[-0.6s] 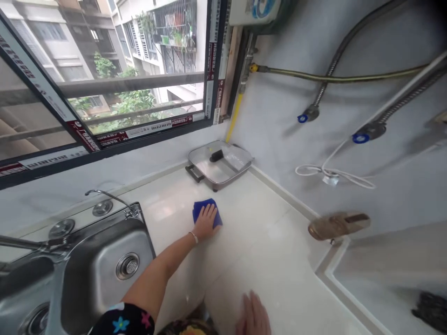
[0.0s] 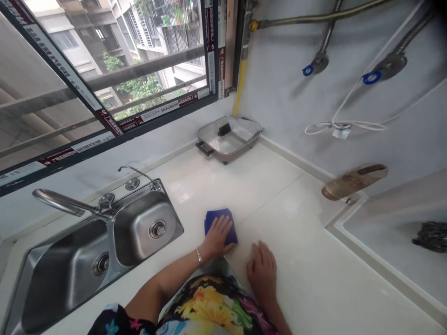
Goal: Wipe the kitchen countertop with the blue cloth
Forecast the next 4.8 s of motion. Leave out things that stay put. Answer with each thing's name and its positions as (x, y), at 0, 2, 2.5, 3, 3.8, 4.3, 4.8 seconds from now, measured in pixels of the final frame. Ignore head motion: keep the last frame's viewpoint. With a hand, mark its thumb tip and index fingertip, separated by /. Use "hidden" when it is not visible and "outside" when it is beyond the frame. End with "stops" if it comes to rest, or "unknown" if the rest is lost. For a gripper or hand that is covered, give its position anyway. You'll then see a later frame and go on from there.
blue cloth: (220, 226) (177, 183) (169, 171) (167, 168) (193, 207) (198, 235) (227, 217)
left hand: (233, 246)/(232, 223) (190, 188)/(184, 177) (181, 174)/(175, 165) (179, 171)/(173, 163) (207, 219)/(202, 201) (209, 256)/(210, 231) (237, 237)/(239, 215)

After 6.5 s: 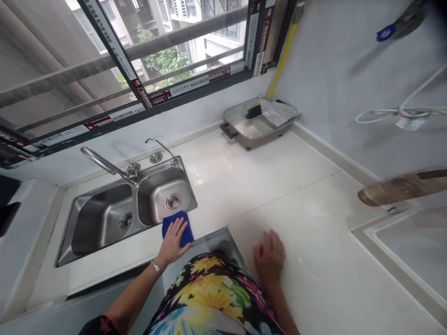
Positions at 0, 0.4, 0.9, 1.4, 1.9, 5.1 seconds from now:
blue cloth: (177, 228) (160, 239) (205, 218) (197, 231) (156, 250) (118, 271)
left hand: (188, 242)/(187, 223) (175, 252)/(168, 230) (220, 234)/(213, 211) (207, 249)/(206, 226) (166, 268)/(165, 242) unknown
right hand: (261, 246)/(265, 233) (260, 248)/(265, 235) (261, 248)/(265, 236) (261, 250)/(265, 236) (214, 246)/(215, 228) (124, 286)/(110, 276)

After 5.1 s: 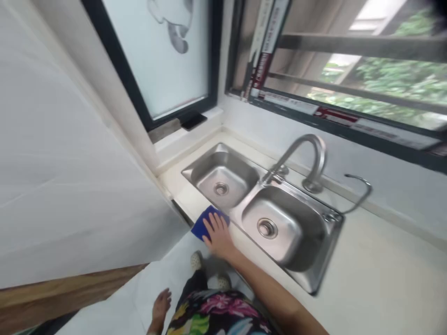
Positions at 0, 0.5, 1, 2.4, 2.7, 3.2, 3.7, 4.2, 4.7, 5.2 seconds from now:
blue cloth: (210, 223) (282, 289) (351, 294) (371, 215) (367, 212) (332, 195) (356, 209) (386, 225) (395, 287) (365, 327)
round metal sink strainer lid: (312, 185) (312, 185) (312, 185) (312, 185) (312, 185) (309, 177) (305, 175) (302, 172) stops
right hand: (204, 237)/(205, 219) (276, 308)/(273, 281) (339, 301)/(341, 280) (357, 214)/(359, 204) (351, 210)/(344, 199) (326, 194)/(319, 187) unknown

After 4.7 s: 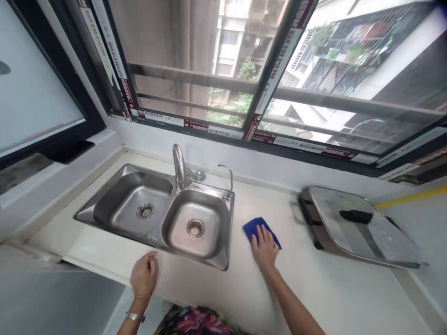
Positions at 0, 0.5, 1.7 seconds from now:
blue cloth: (261, 234) (255, 276) (245, 196)
right hand: (254, 237)/(258, 224) (245, 284)/(248, 266) (239, 201)/(236, 191)

